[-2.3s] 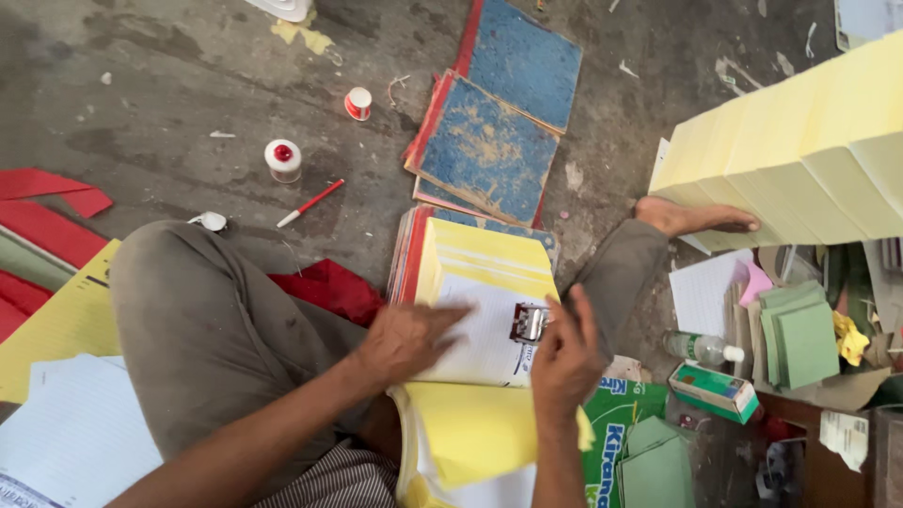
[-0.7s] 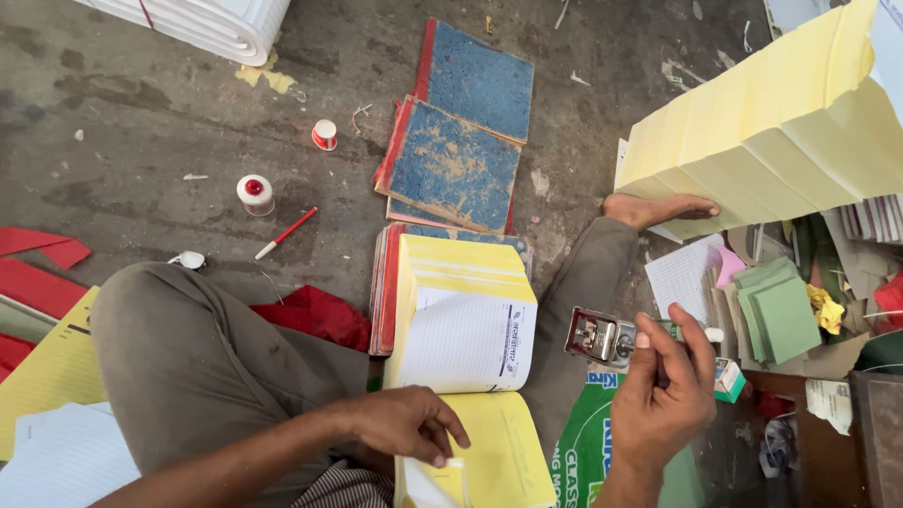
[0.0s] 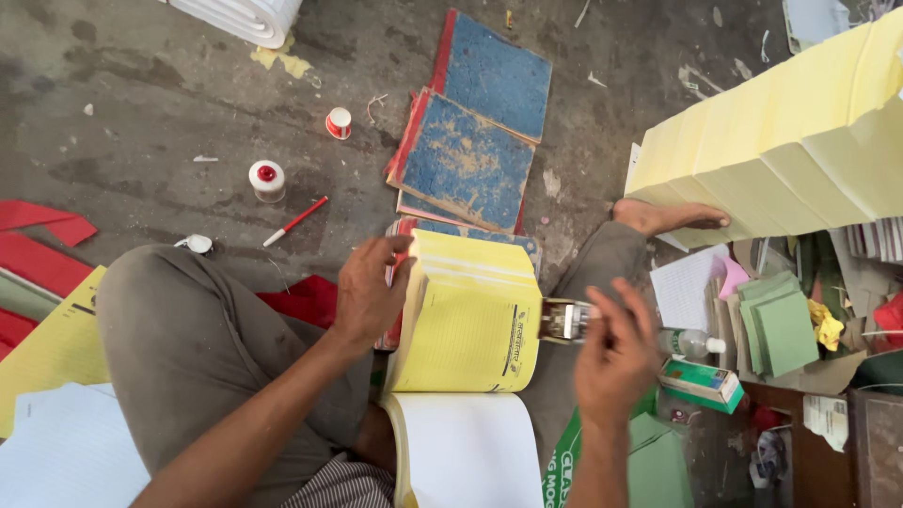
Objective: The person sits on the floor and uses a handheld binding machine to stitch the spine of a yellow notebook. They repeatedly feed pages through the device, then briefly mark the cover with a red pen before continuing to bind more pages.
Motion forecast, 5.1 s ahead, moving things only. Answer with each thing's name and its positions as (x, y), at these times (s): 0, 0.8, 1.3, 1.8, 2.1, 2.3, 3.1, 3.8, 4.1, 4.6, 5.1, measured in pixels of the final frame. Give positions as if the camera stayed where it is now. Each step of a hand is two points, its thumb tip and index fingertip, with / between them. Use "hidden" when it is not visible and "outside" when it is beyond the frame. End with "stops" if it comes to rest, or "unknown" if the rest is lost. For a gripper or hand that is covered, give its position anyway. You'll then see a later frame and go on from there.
metal handheld numbering stamp machine: (569, 322) (566, 296) (532, 291) (547, 324) (555, 314) stops
red pen with white tip: (296, 222) (296, 222) (296, 222) (302, 219) (372, 257) (484, 384) (560, 372) (541, 367) (539, 365) (541, 362) (585, 379)
left hand: (412, 263)/(408, 243) (349, 318)/(341, 304) (325, 295)/(321, 279) (285, 215)/(281, 209) (345, 288)/(334, 259) (449, 397)/(452, 333) (455, 341)/(461, 318) (434, 339)/(443, 312) (435, 338)/(442, 312) (435, 336)/(445, 310) (438, 348)/(454, 329)
right hand: (601, 310)/(599, 292) (597, 292)/(594, 280) (535, 293)/(541, 278) (549, 353)/(580, 325) (450, 394)/(450, 370) (455, 376)/(449, 371) (532, 354)/(535, 349) (512, 360)/(522, 354) (512, 356)/(520, 351) (512, 354)/(521, 348) (554, 369)/(568, 367)

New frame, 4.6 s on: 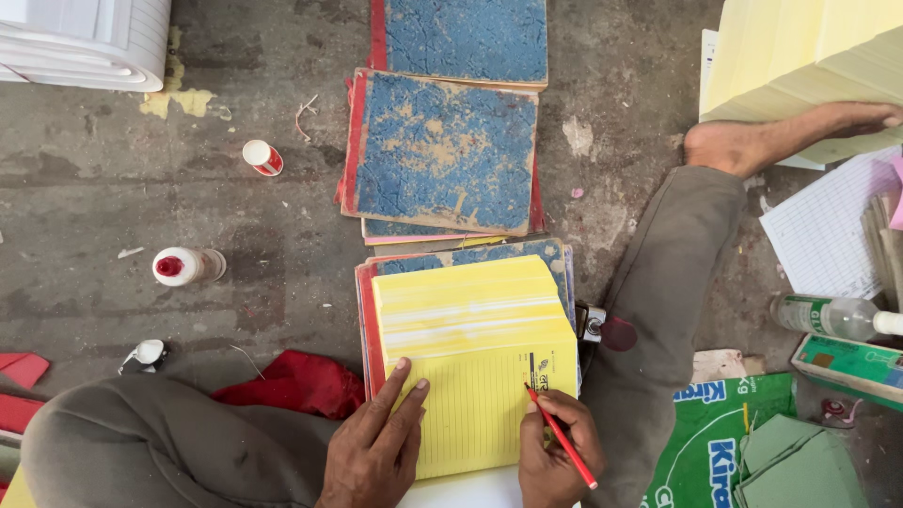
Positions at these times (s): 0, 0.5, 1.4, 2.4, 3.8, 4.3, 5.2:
red pen with white tip: (560, 436) (625, 460) (568, 449) (567, 449) (491, 491) (320, 314) (328, 330)
thick pad of yellow and white pages: (477, 405) (478, 401) (482, 407) (475, 408) (456, 498) (469, 450) (494, 472)
left hand: (418, 415)/(420, 384) (422, 432)/(436, 407) outside/(476, 490) outside/(481, 473) outside/(441, 507) (295, 348)/(278, 295) (426, 345)/(402, 341)
right hand: (534, 407)/(543, 401) (592, 427)/(609, 426) (538, 414)/(550, 412) (540, 417)/(552, 416) outside/(440, 503) (447, 444)/(449, 392) (452, 468)/(447, 403)

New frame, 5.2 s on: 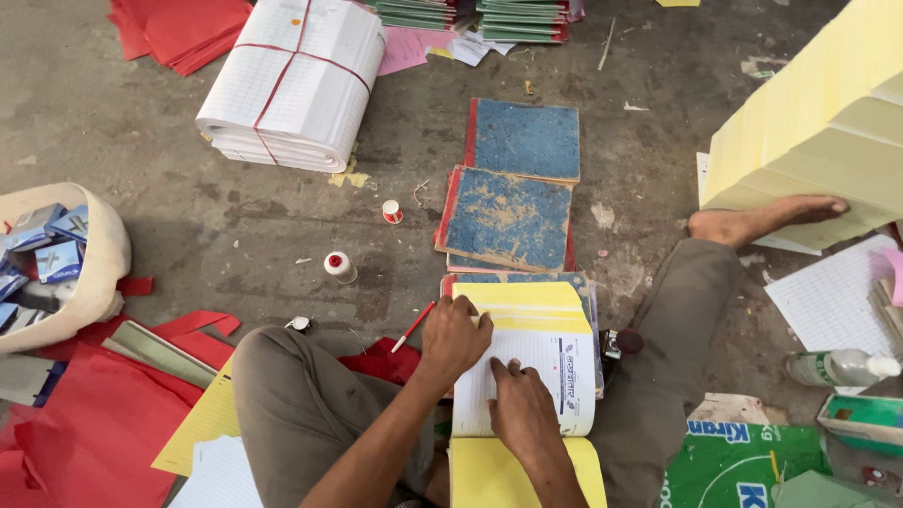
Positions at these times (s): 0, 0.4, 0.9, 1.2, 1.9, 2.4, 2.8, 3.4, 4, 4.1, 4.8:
metal handheld numbering stamp machine: (617, 343) (617, 343) (617, 343) (617, 343) (617, 343) (617, 343) (617, 343) (617, 343) (622, 340) (622, 337) (572, 370)
thick pad of yellow and white pages: (523, 395) (527, 384) (510, 378) (506, 402) (523, 394) (529, 399) (530, 387) (523, 376) (517, 387) stops
left hand: (486, 317)/(469, 315) (492, 318)/(481, 337) (491, 317)/(481, 332) (475, 348)/(465, 360) (467, 319)/(456, 288) (487, 292)/(470, 304) (498, 315)/(486, 336) (500, 308)/(490, 322) (406, 324)/(406, 316) (413, 367)/(410, 361) (463, 369)/(481, 340)
right hand: (494, 405)/(496, 358) (496, 397)/(499, 370) (492, 374)/(499, 362) (508, 350)/(508, 381) (510, 362)/(504, 376) (512, 366)/(506, 382) (528, 403)/(517, 400) (518, 389)/(509, 383) (630, 334)/(648, 315) (616, 335)/(630, 315) (575, 360)/(577, 339)

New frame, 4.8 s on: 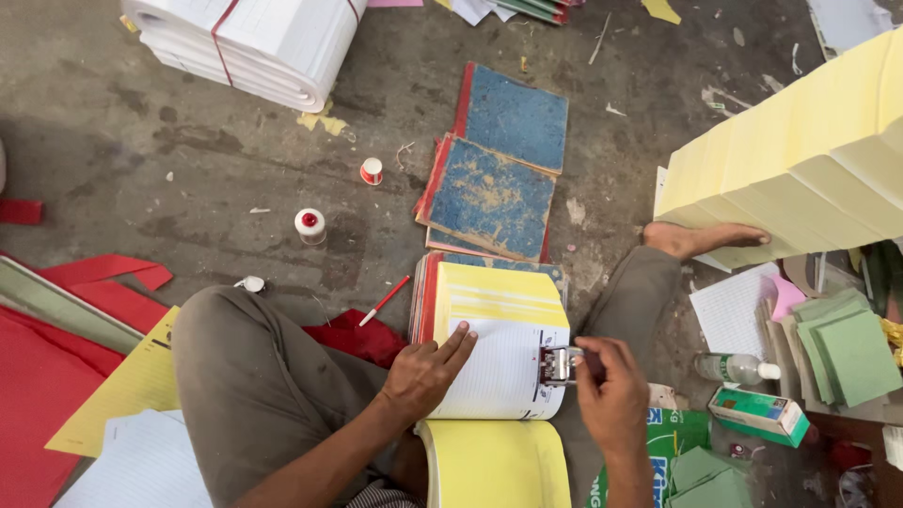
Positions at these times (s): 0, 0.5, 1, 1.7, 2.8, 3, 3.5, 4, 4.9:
metal handheld numbering stamp machine: (563, 365) (614, 345) (569, 330) (589, 319) (568, 328) (549, 346) (575, 331) (543, 336) (574, 325)
left hand: (446, 360)/(470, 331) (453, 360)/(470, 338) (463, 377)/(484, 357) (449, 355)/(468, 330) (441, 354)/(461, 327) (449, 357)/(467, 335) (480, 459)/(501, 440) (447, 353)/(466, 327) (453, 275)/(434, 242)
right hand: (578, 359)/(582, 340) (640, 341)/(652, 334) (587, 311)/(589, 298) (610, 310)/(612, 297) (592, 321)/(592, 309) (561, 330)/(565, 318) (597, 312)/(595, 299) (563, 316)/(558, 300) (578, 326)/(588, 307)

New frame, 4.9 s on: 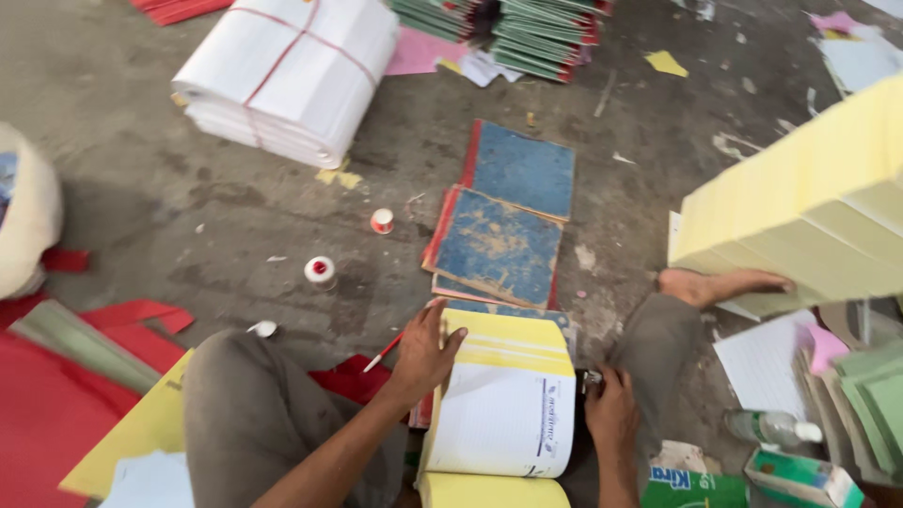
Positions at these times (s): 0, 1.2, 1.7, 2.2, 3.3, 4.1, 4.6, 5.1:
metal handheld numbering stamp machine: (591, 382) hidden hidden hidden (542, 366) (584, 350) (588, 370) (580, 375)
thick pad of yellow and white pages: (502, 426) (496, 381) (500, 375) (504, 406) (501, 445) (512, 443) (503, 432) (490, 425)
heavily scuffed blue book with red spine: (494, 247) (490, 243) (488, 243) (489, 244) (474, 285) (483, 308) stops
left hand: (462, 329)/(445, 297) (463, 331)/(440, 312) (463, 330)/(443, 311) (469, 335)/(447, 317) (460, 486)/(460, 402) (478, 456)/(449, 355) (517, 410)/(506, 343) (477, 378)/(479, 351)
right hand: (595, 384)/(605, 364) (526, 242)/(560, 228) (536, 250)/(545, 251) (531, 244)/(526, 245) (544, 293)/(543, 277) (575, 354)/(585, 344) (581, 372)/(589, 362) (609, 377)/(623, 361)

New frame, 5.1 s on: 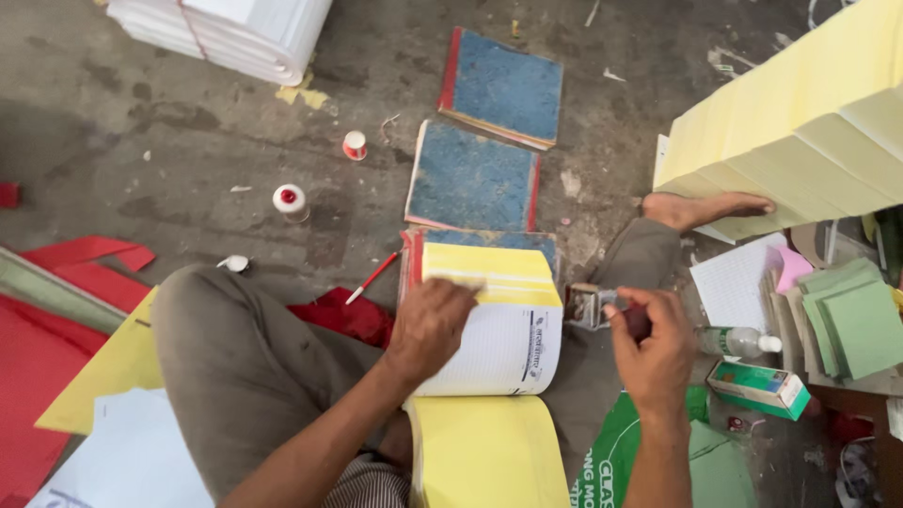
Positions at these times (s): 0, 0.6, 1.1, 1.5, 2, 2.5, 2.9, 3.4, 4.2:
metal handheld numbering stamp machine: (597, 309) (543, 346) (537, 313) (517, 310) (547, 330) (552, 299) (541, 304) (581, 336) (524, 309)
left hand: (473, 314)/(476, 286) (437, 343)/(459, 314) (449, 345)/(470, 318) (449, 340)/(469, 313) (444, 344)/(466, 318) (480, 417)/(496, 401) (471, 386)/(490, 363) (452, 467)/(469, 455) (446, 335)/(463, 311)
right hand: (611, 312)/(627, 295) (568, 346)/(584, 331) (592, 300)/(597, 288) (574, 297)/(579, 281) (575, 317)/(581, 303) (610, 291)/(613, 276) (600, 296)/(604, 282) (625, 320)/(631, 305) (581, 296)/(586, 281)

